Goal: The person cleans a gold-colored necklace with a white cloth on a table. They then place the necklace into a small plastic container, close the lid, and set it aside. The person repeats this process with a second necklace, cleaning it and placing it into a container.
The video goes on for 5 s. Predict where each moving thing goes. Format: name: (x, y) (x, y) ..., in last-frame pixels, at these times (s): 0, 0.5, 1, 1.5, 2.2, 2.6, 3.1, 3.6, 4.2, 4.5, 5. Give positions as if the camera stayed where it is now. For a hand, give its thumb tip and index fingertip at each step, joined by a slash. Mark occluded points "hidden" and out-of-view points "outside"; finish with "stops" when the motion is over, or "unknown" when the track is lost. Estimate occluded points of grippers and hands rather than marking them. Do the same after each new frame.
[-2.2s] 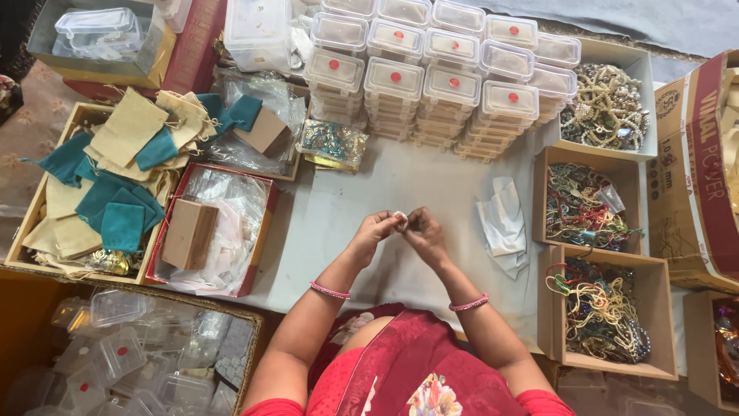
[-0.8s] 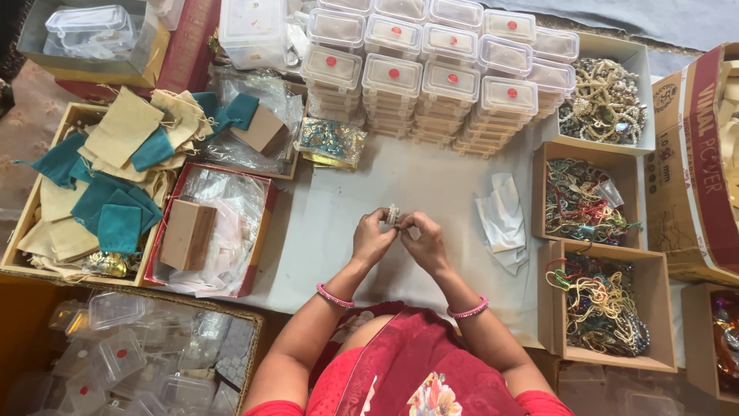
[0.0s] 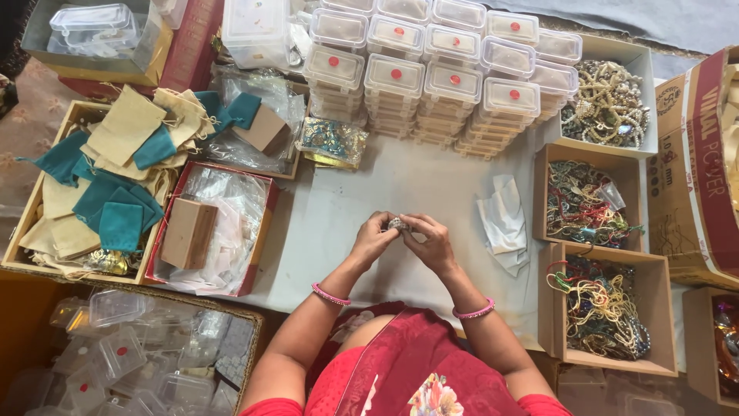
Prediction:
pale gold beaded necklace: (398, 224) (401, 223) hidden hidden (420, 238) stops
left hand: (396, 227)/(400, 224) (404, 226)/(402, 218) (402, 240)/(405, 223) (400, 251)/(400, 246) (251, 191)/(263, 191) (248, 219)/(246, 220) (241, 198)/(248, 200) (239, 196)/(248, 192) (241, 195)/(247, 190) (255, 204)/(250, 200) (231, 163)/(229, 159)
right hand: (404, 232)/(399, 216) (409, 224)/(407, 216) (416, 219)/(406, 216) (411, 224)/(404, 224) (423, 231)/(418, 228) stops

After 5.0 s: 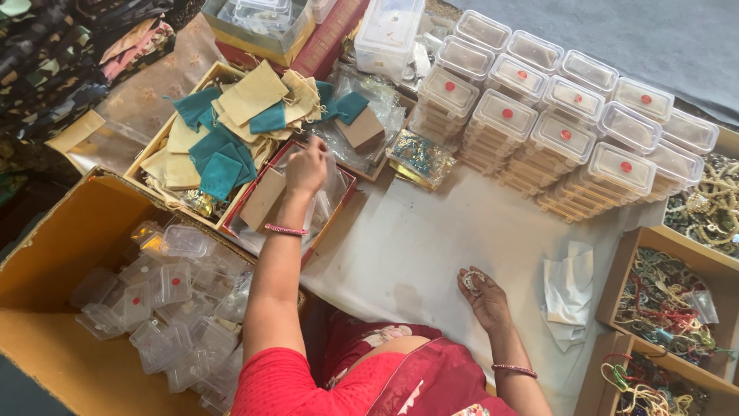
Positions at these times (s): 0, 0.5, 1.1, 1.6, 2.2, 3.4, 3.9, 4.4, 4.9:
pale gold beaded necklace: (472, 281) (468, 282) (472, 267) (478, 270) (498, 274) (489, 269) (494, 274) (499, 279) hidden
small clear plastic bag: (328, 169) (446, 239) (466, 260) (476, 261) (487, 265) (491, 268) (494, 265) (497, 274) (491, 273)
white cloth: (567, 292) (567, 292) (567, 292) (567, 292) (567, 292) (567, 292) (567, 292) (574, 278) (467, 253)
left hand: (324, 151)/(323, 147) (430, 227)/(436, 212) (464, 261)/(472, 227) (469, 259)/(467, 243) (477, 266)/(490, 255) (482, 268)/(494, 259) (492, 276)/(499, 259) (491, 268)/(498, 241) (448, 258)/(448, 238)
right hand: (476, 276)/(470, 268) (477, 278)/(471, 271) (474, 260)/(469, 255) (480, 263)/(477, 258) (516, 267)/(503, 260) (486, 283)/(496, 273) (497, 280)/(505, 278) (546, 294)/(563, 275) (453, 276)/(461, 253)

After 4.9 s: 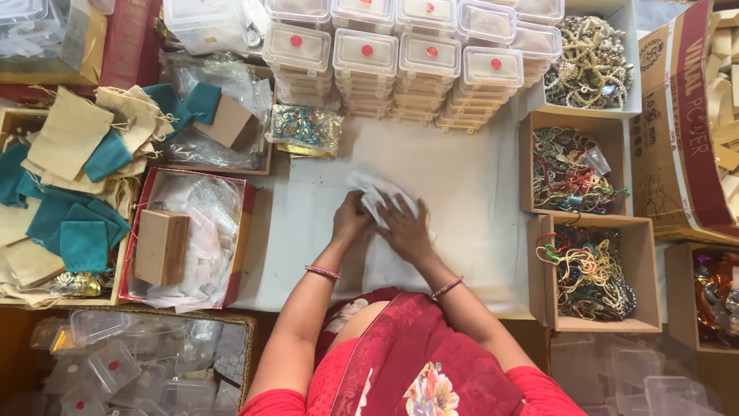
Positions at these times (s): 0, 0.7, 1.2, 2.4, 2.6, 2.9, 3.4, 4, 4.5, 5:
pale gold beaded necklace: hidden hidden (402, 211) (371, 223) (365, 221) (366, 223) stops
small clear plastic bag: (411, 211) (409, 207) (397, 211) (369, 224) (364, 225) (360, 221) (356, 217) (368, 226) (363, 223) (369, 222)
white cloth: (385, 200) (379, 208) (461, 197) (453, 199) stops
small clear plastic container: hidden hidden hidden hidden hidden hidden hidden hidden (184, 410) (115, 362)
left hand: (370, 213)/(362, 193) (371, 213)/(361, 203) (382, 214)/(371, 191) (363, 240)/(360, 233) (360, 230)/(355, 230) (355, 222)/(351, 222) (346, 209)/(341, 202) (120, 399)/outside (200, 414)/outside (80, 377)/(68, 375)
right hand: (380, 229)/(378, 204) (384, 236)/(377, 220) (451, 212)/(464, 187) (390, 238)/(389, 233) (383, 227)/(382, 217) (373, 229)/(371, 203) (382, 218)/(377, 209) (384, 218)/(375, 211) stops

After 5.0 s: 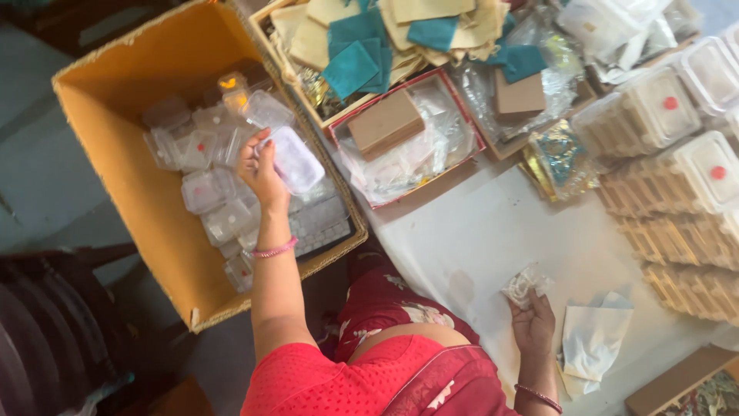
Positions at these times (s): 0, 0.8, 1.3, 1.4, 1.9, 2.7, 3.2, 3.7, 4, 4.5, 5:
pale gold beaded necklace: (522, 287) (609, 305) stops
small clear plastic bag: (527, 284) (608, 305) stops
white cloth: (592, 342) (598, 330) (543, 241) (554, 246) (551, 240) (536, 261) (534, 257) (521, 259) (520, 282) (508, 267) (527, 262)
small clear plastic container: (291, 159) (552, 255) (530, 249) (537, 247) (533, 244) (547, 252) (546, 258) (549, 254) (540, 260) (539, 257) (549, 259)
left hand: (270, 144)/(266, 135) (544, 296)/(568, 280) (527, 279)/(545, 235) (524, 278)/(546, 225) (512, 279)/(538, 212) (512, 278)/(537, 221) (505, 276)/(540, 231) (505, 263)/(546, 234) (505, 258)/(547, 233) (508, 259)/(543, 232) (505, 277)/(542, 248)
right hand: (536, 290)/(534, 279) (571, 326)/(597, 321) (536, 263)/(543, 244) (528, 258)/(545, 239) (525, 257)/(540, 232) (521, 284)/(527, 276) (514, 273)/(518, 265) (518, 256)/(517, 260) (520, 275)/(522, 273) (511, 271)/(519, 260) (517, 272)/(524, 268)

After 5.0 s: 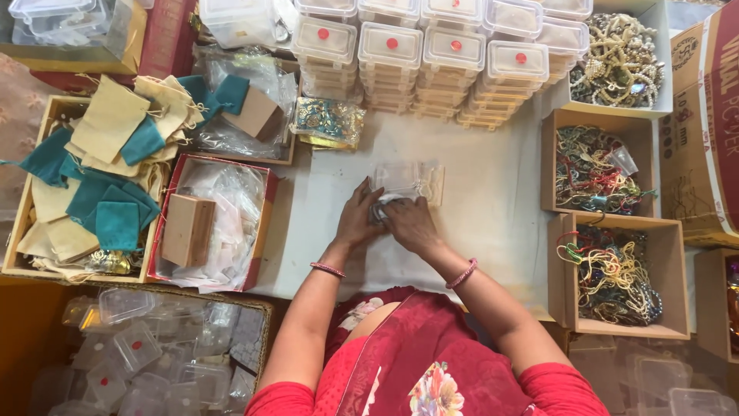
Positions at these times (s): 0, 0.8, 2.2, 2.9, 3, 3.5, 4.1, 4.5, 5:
white cloth: (386, 207) (407, 208) (400, 186) (404, 180) (401, 183) (401, 193) (413, 215) (403, 242) (402, 231)
small clear plastic container: (395, 190) (397, 186) (380, 208) (388, 202) (386, 202) (385, 203) (397, 189) (395, 192) (395, 197)
left hand: (388, 231)/(382, 189) (384, 226)/(380, 203) (356, 194)/(378, 202) (376, 203)/(384, 197) (386, 210)/(382, 199) (377, 205)/(383, 200) (382, 203)/(377, 189) stops
right hand: (385, 221)/(387, 213) (416, 194)/(407, 193) (386, 187)/(400, 155) (393, 178)/(408, 147) (392, 179)/(404, 151) (397, 200)/(399, 173) (422, 219)/(413, 200) (413, 231)/(410, 214) (410, 227)/(409, 209)

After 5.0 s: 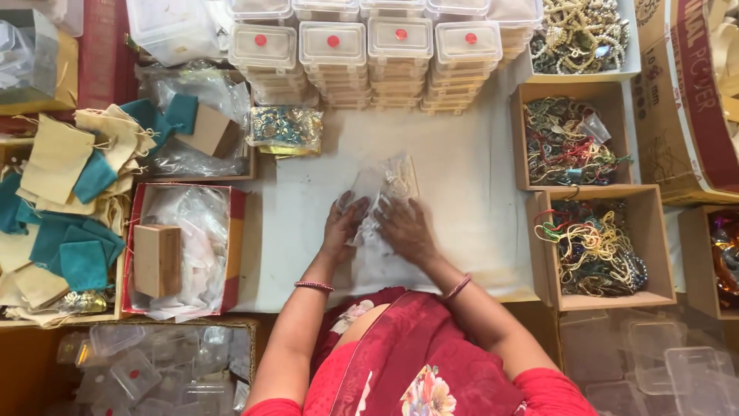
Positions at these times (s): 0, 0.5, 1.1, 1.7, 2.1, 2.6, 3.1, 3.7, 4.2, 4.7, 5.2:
white cloth: (375, 232) (380, 219) (365, 223) (351, 191) (381, 210) (355, 203) (352, 189) (399, 151) (402, 201) (374, 198) (371, 198)
small clear plastic container: (365, 198) (365, 197) (368, 196) (351, 201) (364, 195) (352, 204) (352, 196) (399, 168) (401, 184) (367, 178) (365, 179)
left hand: (354, 206)/(350, 193) (353, 209)/(350, 194) (350, 205)/(352, 194) (333, 197)/(350, 191) (334, 198)/(352, 192) (339, 198)/(353, 192) (346, 193)/(354, 188) (393, 209)/(395, 190) (402, 191)/(399, 182) (375, 220)/(360, 201) (374, 220)/(356, 207)
right hand: (384, 227)/(379, 209) (377, 235)/(381, 228) (374, 240)/(366, 229) (356, 213)/(345, 192) (397, 220)/(387, 211) (356, 230)/(348, 209) (359, 208)/(356, 185) (399, 169)/(399, 151) (410, 194)/(395, 186) (376, 198)/(374, 190) (368, 201)/(379, 191)

